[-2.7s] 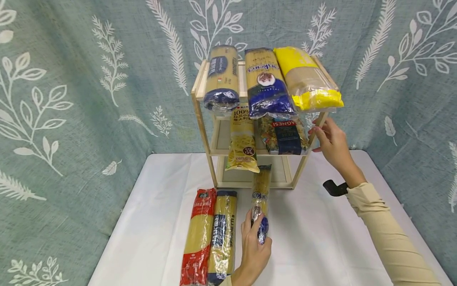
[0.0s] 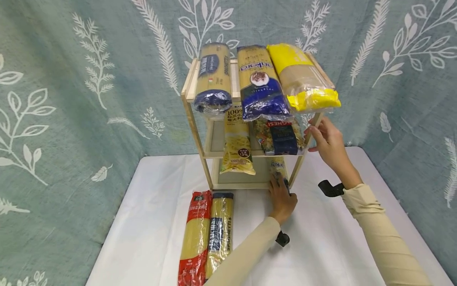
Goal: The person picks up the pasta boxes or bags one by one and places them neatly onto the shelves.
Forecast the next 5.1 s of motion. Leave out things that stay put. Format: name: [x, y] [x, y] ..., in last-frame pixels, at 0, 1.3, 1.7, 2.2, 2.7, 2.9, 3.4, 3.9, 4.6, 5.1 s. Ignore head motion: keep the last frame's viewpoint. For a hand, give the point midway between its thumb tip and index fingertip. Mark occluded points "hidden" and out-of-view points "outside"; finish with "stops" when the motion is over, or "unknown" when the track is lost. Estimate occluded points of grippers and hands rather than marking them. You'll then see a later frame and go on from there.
left hand: [276, 182] [269, 183] [261, 194] [250, 211] [236, 223] [230, 227] [221, 238] [225, 243] [228, 245] [225, 239]

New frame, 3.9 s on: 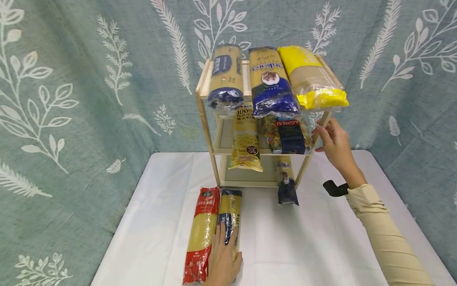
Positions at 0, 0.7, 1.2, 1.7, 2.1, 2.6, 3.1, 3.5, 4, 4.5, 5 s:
spaghetti pack with navy label and ends: [228, 232] [233, 232] [231, 229] [235, 222] [240, 213] [246, 204] [250, 196] [252, 189] [258, 182] [264, 176] [266, 176]
left hand: [231, 238] [234, 239] [231, 234] [233, 226] [238, 217] [243, 207] [247, 198] [251, 192] [254, 182] [261, 176] [262, 173]

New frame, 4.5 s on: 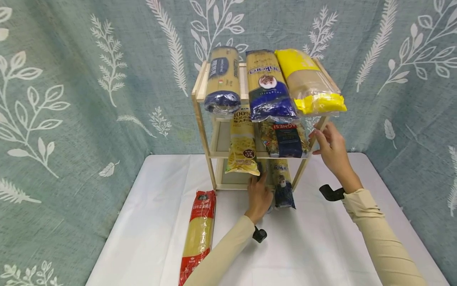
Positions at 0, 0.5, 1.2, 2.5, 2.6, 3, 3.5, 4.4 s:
left hand: [258, 179] [259, 176] [261, 176] [256, 180] [254, 183] [246, 191] [228, 206] [199, 238]

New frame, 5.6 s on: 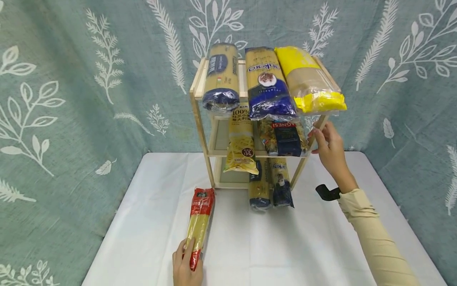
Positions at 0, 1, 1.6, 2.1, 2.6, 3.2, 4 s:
red spaghetti pack: [197, 230] [210, 229] [217, 219] [221, 204] [225, 193] [231, 178] [234, 169]
left hand: [187, 247] [199, 249] [207, 237] [211, 222] [215, 207] [224, 189] [227, 177]

